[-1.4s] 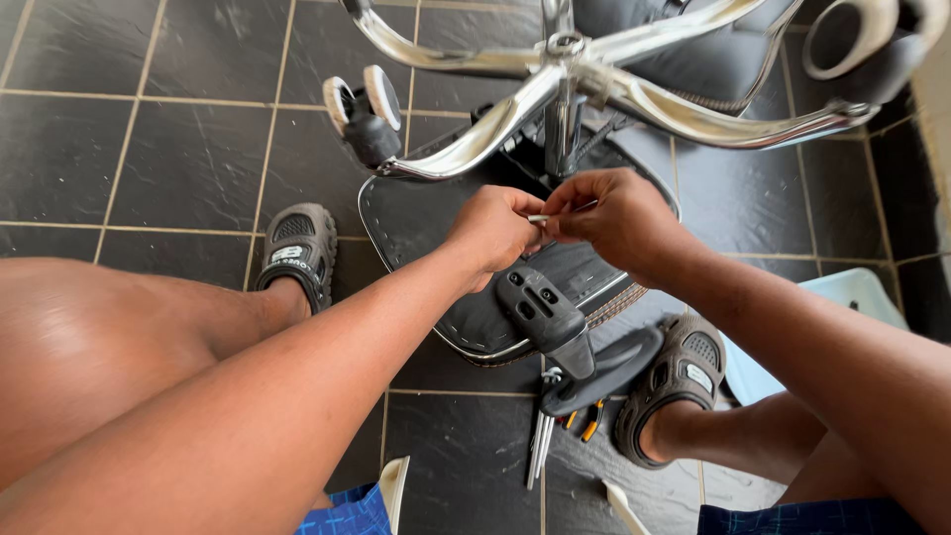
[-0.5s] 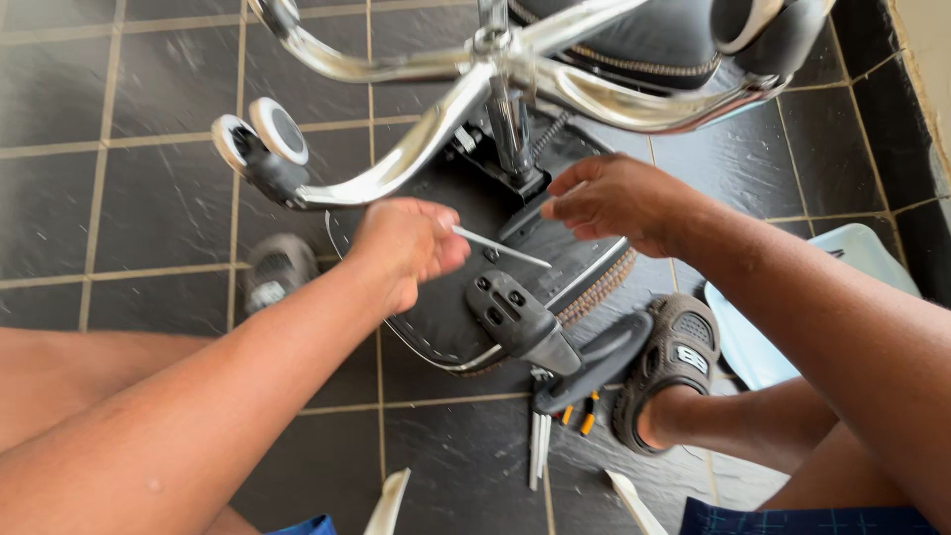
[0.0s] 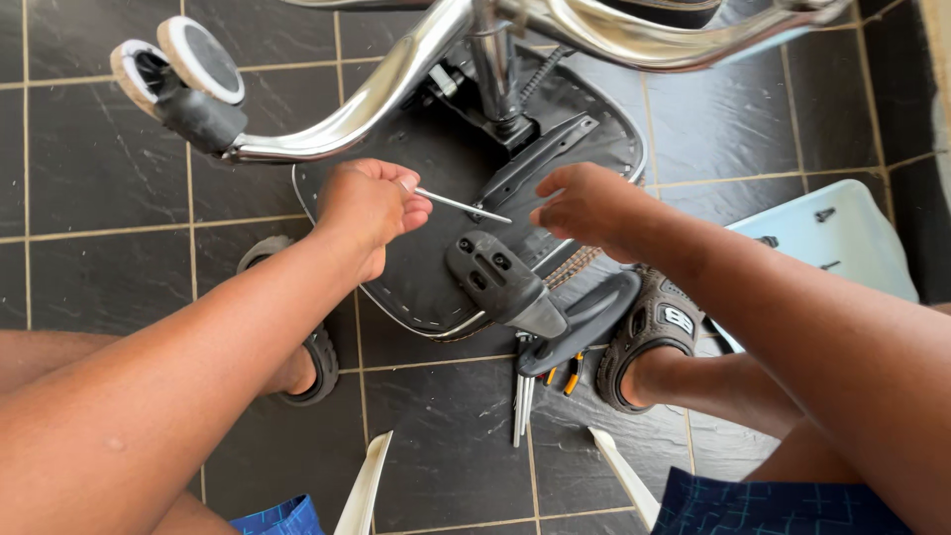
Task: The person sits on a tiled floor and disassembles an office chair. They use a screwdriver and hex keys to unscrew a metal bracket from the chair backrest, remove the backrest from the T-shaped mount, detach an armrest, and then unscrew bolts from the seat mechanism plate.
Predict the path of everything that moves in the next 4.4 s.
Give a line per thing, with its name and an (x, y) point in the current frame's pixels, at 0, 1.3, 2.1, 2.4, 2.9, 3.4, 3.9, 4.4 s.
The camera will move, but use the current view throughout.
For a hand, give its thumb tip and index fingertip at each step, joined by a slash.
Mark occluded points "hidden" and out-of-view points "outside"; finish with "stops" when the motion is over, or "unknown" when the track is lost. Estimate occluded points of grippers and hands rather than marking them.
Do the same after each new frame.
silver hex key: (458, 205) (444, 187) (451, 193) (448, 193) (449, 193) (447, 187) (447, 186) (454, 182)
left hand: (413, 178)/(418, 185) (412, 166)/(416, 173) (419, 170)/(421, 175) (419, 169)/(420, 174) (423, 168)/(423, 174) (418, 163)/(420, 169) (419, 163)/(420, 169) (448, 137)/(442, 153)
right hand: (524, 222)/(532, 206) (516, 211)/(530, 202) (515, 206)/(528, 199) (510, 207)/(523, 200) (508, 206)/(522, 198) (508, 207)/(522, 197) (509, 204)/(523, 192) (488, 195)/(497, 182)

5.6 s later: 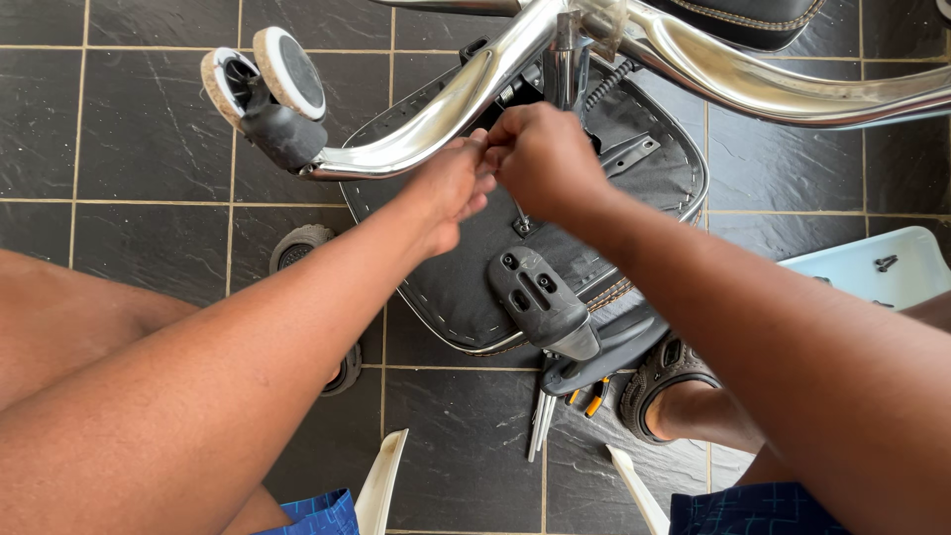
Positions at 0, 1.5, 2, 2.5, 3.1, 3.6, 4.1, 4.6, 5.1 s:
silver hex key: (501, 171) (521, 193) (523, 188) (536, 199) (528, 179) (521, 176) (530, 161) (502, 158) (519, 157)
chrome chair base with caster wheels: (572, 12) (572, 12) (572, 12) (572, 12) (572, 12) (572, 12) (572, 12) (572, 12) outside
left hand: (487, 131)/(499, 155) (501, 167)/(492, 181) (519, 164)/(507, 176) (560, 167)/(556, 153) (564, 109)/(533, 113) (517, 94)/(517, 140) (541, 127)/(500, 142) (496, 90)/(491, 117) (497, 85)/(507, 128)
right hand: (502, 153)/(498, 152) (510, 159)/(513, 160) (534, 184)/(517, 154) (531, 191)/(516, 176) (536, 203)/(533, 181) (518, 198)/(534, 196) (526, 186)/(531, 190) (519, 72)/(501, 81) (466, 37)/(480, 44)

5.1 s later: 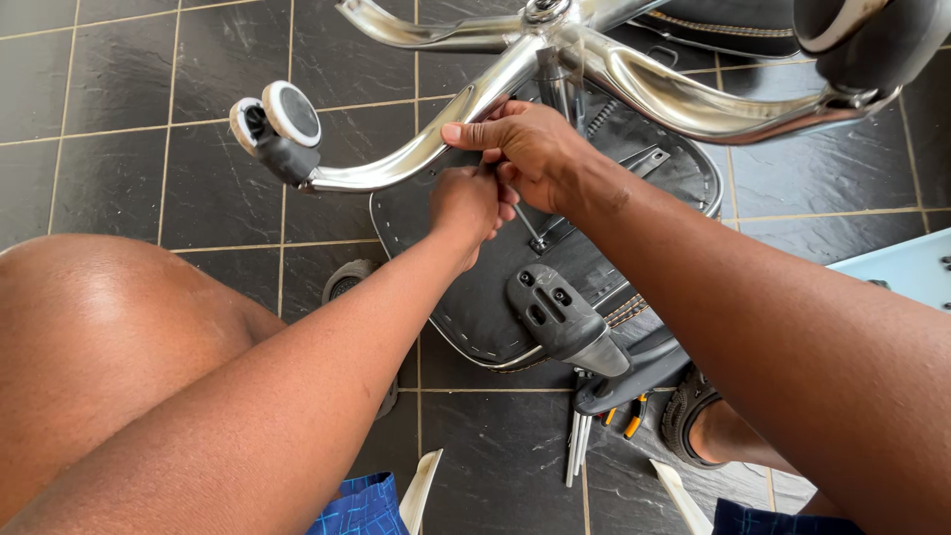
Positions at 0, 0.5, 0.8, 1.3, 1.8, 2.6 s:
chrome chair base with caster wheels: (547, 30) (541, 35) (529, 74) stops
left hand: (492, 159)/(507, 193) (495, 168)/(510, 197) (496, 183)/(500, 180) (500, 207)/(516, 185) (519, 172)/(487, 191) (506, 186)/(501, 193)
right hand: (453, 130)/(468, 132) (461, 124)/(478, 131) (534, 232)/(531, 224) (533, 258)/(536, 246) (532, 260)/(531, 241) (535, 261)/(542, 235)

